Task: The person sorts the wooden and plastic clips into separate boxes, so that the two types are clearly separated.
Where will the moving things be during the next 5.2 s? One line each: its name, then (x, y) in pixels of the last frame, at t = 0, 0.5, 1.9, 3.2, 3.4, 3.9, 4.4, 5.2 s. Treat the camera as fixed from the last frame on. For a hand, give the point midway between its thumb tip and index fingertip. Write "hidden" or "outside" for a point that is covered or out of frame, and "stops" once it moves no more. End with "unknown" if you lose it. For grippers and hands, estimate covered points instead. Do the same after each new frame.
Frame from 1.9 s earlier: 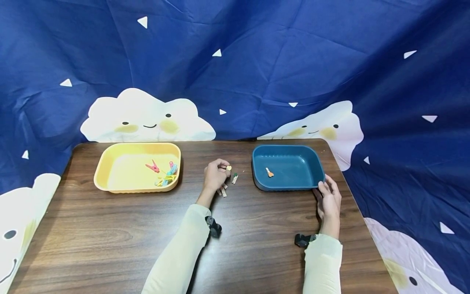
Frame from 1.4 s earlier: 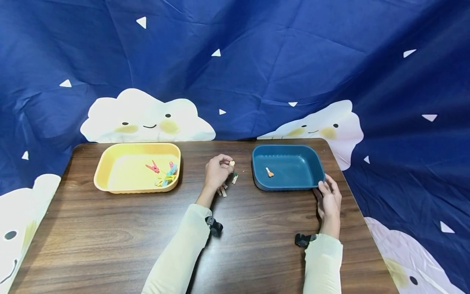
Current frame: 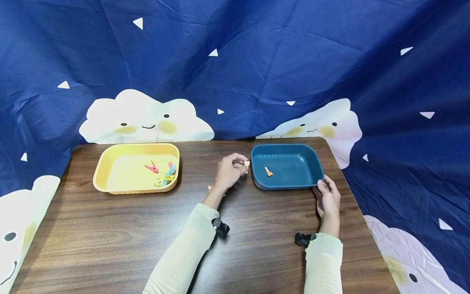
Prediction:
wooden clip with pale yellow decoration: (247, 165) (251, 166) hidden (265, 176) stops
left hand: (251, 165) (257, 166) (263, 170) (245, 164) (244, 166) (245, 171) (246, 176) (243, 175)

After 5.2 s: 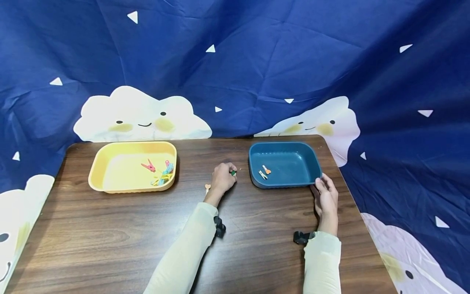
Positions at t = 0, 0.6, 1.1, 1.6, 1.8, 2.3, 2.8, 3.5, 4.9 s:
wooden clip with green decoration: (233, 173) (234, 171) (234, 170) (234, 170) (235, 168) (237, 166) (244, 166) (253, 168) (270, 180)
left hand: (241, 174) (243, 171) (242, 169) (241, 168) (243, 167) (245, 165) (252, 164) (260, 167) (264, 168)

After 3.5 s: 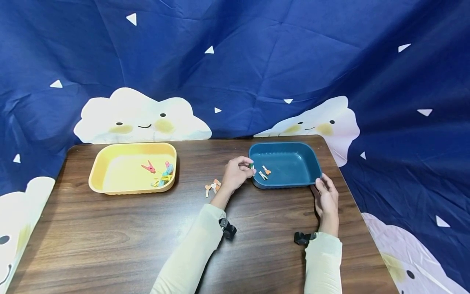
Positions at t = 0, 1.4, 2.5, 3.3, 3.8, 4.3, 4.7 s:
wooden clip with green decoration: (253, 168) (270, 180) stops
left hand: (260, 167) (264, 168) (241, 168) (225, 173) (224, 179) (223, 178) (221, 174)

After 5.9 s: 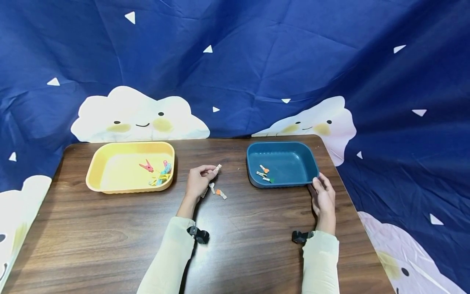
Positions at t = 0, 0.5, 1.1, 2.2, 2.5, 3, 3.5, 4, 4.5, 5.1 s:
wooden clip with peach decoration: (217, 169) (226, 169) (239, 168) (254, 168) (255, 169) (258, 174) stops
left hand: (222, 170) (230, 171) (243, 169) (258, 170) (259, 171) (258, 173) (255, 171) (246, 167) (236, 166) (225, 170)

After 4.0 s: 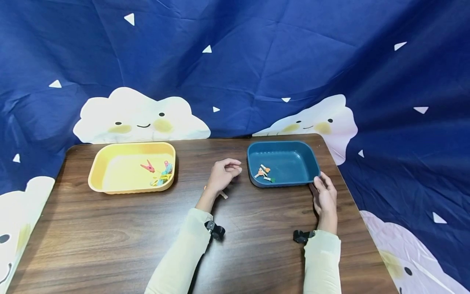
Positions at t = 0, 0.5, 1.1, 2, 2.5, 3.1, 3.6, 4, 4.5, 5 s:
left hand: (247, 167) (237, 166) (226, 170) (216, 183) (213, 187) (213, 186) (215, 185) stops

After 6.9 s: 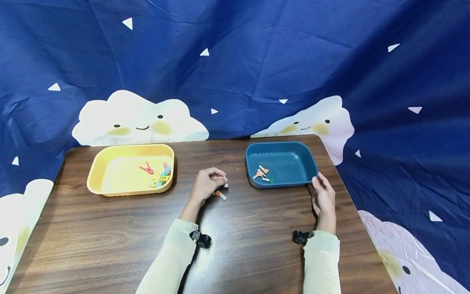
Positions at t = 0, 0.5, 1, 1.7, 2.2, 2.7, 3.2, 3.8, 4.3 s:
wooden clip with light orange decoration: (225, 183) (232, 180) (240, 178) (249, 176) (253, 176) (254, 176) (261, 172) stops
left hand: (231, 178) (238, 175) (245, 173) (255, 171) (257, 172) (259, 172) (258, 172) (248, 169) (228, 168)

